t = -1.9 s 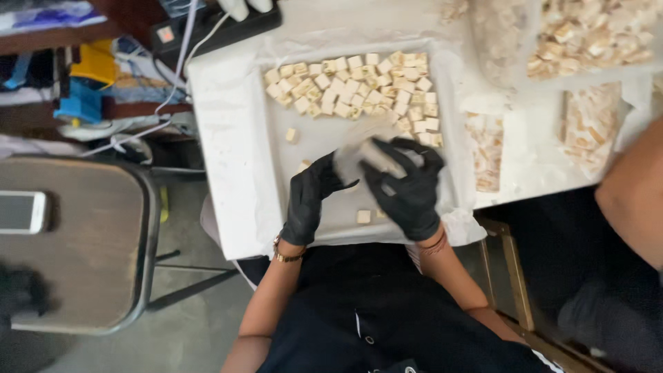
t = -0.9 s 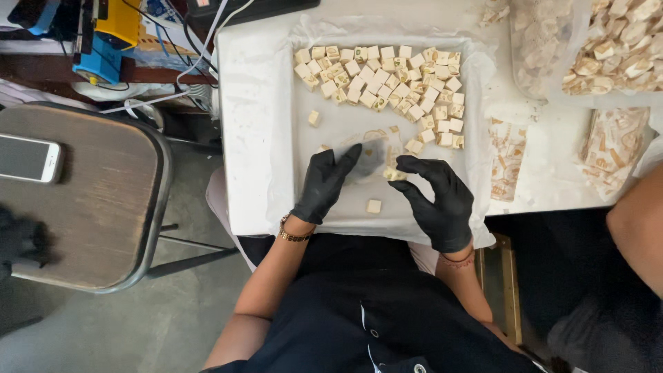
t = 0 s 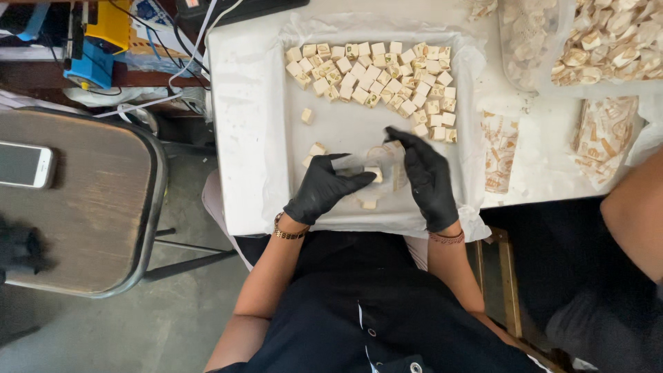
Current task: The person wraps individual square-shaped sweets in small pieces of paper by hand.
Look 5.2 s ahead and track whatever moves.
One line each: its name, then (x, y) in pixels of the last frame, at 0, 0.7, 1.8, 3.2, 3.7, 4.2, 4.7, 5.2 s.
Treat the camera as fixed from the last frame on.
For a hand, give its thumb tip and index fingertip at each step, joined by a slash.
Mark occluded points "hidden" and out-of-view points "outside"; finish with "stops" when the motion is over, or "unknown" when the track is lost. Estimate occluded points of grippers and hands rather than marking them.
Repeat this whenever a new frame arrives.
translucent printed wrapping paper: (373, 171) (384, 169) (375, 170) (354, 163) (362, 176) (351, 171) (347, 155) (361, 163)
cream square sweet: (374, 174) hidden hidden hidden (367, 177) (356, 172) (358, 167) (361, 162)
left hand: (380, 178)/(372, 165) (383, 177)/(380, 164) (375, 183)/(369, 178) (372, 163)/(362, 156) (380, 188)/(373, 165) (380, 181)/(370, 169) (371, 150)/(351, 140) (372, 167)/(361, 129)
right hand: (401, 151)/(393, 135) (370, 175)/(379, 172) (373, 173)/(379, 157) (369, 174)/(382, 179) (390, 164)/(379, 173) (359, 193)/(366, 190) (360, 165)/(361, 166) (369, 167)/(382, 157)

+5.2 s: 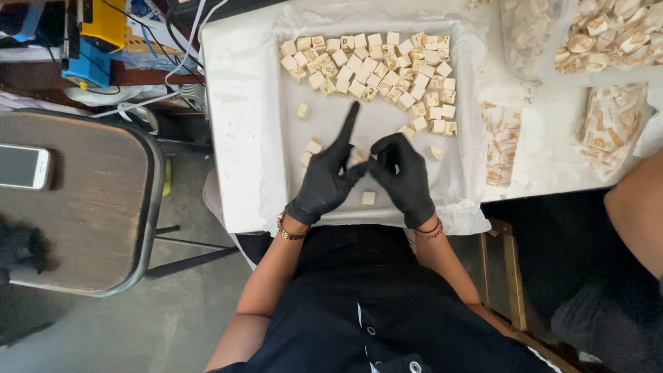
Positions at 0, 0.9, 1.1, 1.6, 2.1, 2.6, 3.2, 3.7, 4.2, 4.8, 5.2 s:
translucent printed wrapping paper: (358, 157) (374, 185) (376, 176) (367, 162) (371, 159) (371, 156) (359, 175) (360, 179) (368, 175) (374, 168) (370, 189)
cream square sweet: (358, 156) hidden hidden (366, 162) (364, 161) (361, 158) (359, 176) (360, 179) (368, 175) (374, 168) (371, 189)
left hand: (370, 162)/(358, 123) (376, 180)/(378, 202) (377, 181)/(379, 189) (373, 169)/(371, 156) (382, 164)/(377, 145) (376, 164)/(372, 154) (359, 156)/(356, 197) (361, 164)/(361, 192) (366, 163)/(371, 183) (378, 172)/(374, 161) (356, 165)/(380, 196)
right hand: (367, 161)/(380, 151) (369, 184)/(377, 183) (376, 175)/(384, 168) (387, 154)/(381, 164) (406, 147)/(385, 147) (403, 147)/(383, 149) (377, 179)/(363, 151) (367, 173)/(366, 168) (380, 157)/(378, 171) (390, 150)/(388, 165) (385, 179)/(385, 177)

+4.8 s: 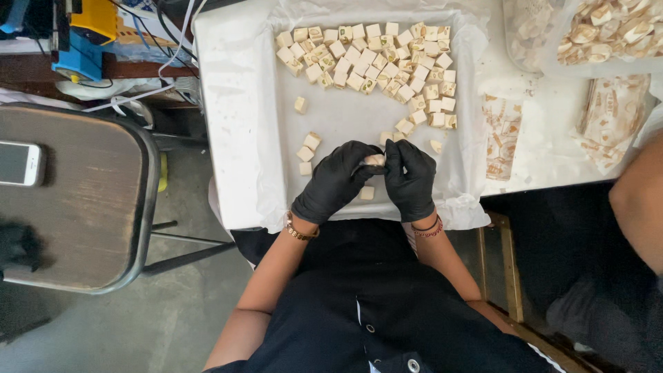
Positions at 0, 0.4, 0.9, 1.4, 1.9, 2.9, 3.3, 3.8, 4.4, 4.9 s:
translucent printed wrapping paper: (374, 161) (370, 182) (373, 168) (371, 161) hidden hidden hidden hidden hidden hidden
cream square sweet: (374, 161) (371, 182) (373, 168) (372, 161) hidden hidden hidden hidden hidden hidden
translucent printed wrapping paper: hidden hidden hidden hidden (500, 136) (480, 119) (346, 137) (352, 137) (361, 153) (370, 162)
small cream sweet: (436, 146) (436, 146) (436, 146) (436, 146) (436, 146) (436, 146) (434, 142) (431, 138) (370, 159) (374, 165)
left hand: (378, 165)/(374, 153) (356, 158)/(381, 190) (384, 180)/(377, 169) (378, 168)/(372, 147) (337, 132)/(357, 124) (358, 146)/(385, 133) (337, 118)/(340, 127) (344, 126)/(343, 136) (362, 153)/(349, 165) (376, 166)/(369, 157)
right hand: (390, 143)/(388, 158) (385, 172)/(385, 170) (386, 157)/(386, 160) (387, 147)/(385, 165) (589, 79)/(580, 48) (461, 131)/(484, 85) (388, 159)/(388, 129) (423, 142)/(431, 131) (369, 162)/(368, 149) (389, 150)/(388, 138)

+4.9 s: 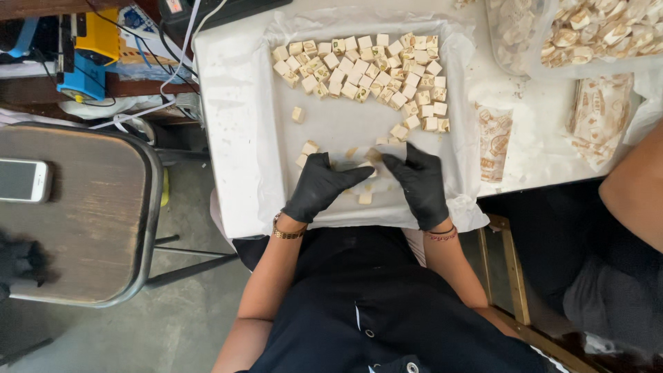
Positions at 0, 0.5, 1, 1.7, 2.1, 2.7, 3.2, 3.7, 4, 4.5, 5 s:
translucent printed wrapping paper: (367, 169) (363, 166) (370, 167) (373, 167) (373, 163) (378, 184) (383, 172) (371, 171) (383, 181) (350, 169) (333, 153)
left hand: (372, 172)/(365, 164) (371, 166)/(367, 151) (365, 169)/(368, 162) (372, 175)/(376, 146) (374, 168)/(368, 157) (382, 199)/(380, 167) (376, 186)/(368, 175) (371, 186)/(362, 180) (377, 196)/(373, 182) (374, 179)/(362, 156) (358, 144)/(350, 151)
right hand: (384, 157)/(383, 145) (368, 187)/(366, 175) (359, 173)/(382, 169) (368, 173)/(390, 127) (375, 163)/(384, 154) (371, 190)/(373, 180) (390, 164)/(401, 141) (372, 183)/(377, 168) (367, 190)/(373, 169) (367, 173)/(376, 160) (361, 168)/(363, 172)

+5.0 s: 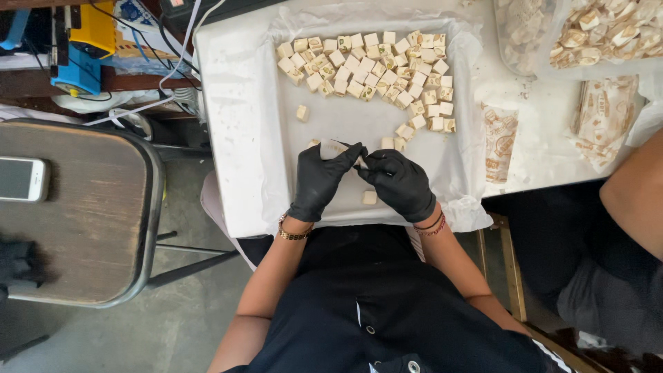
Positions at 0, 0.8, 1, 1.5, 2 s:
translucent printed wrapping paper: (340, 151) (346, 157) (339, 149) (373, 169) (390, 176)
left hand: (367, 143)/(358, 150) (366, 154)/(345, 160) (362, 145)/(337, 143) (383, 175)/(376, 157) (385, 191)/(377, 175)
right hand: (368, 167)/(371, 171) (357, 173)/(359, 171) (352, 179)/(354, 177) (376, 160)/(398, 167) (375, 195)/(389, 151)

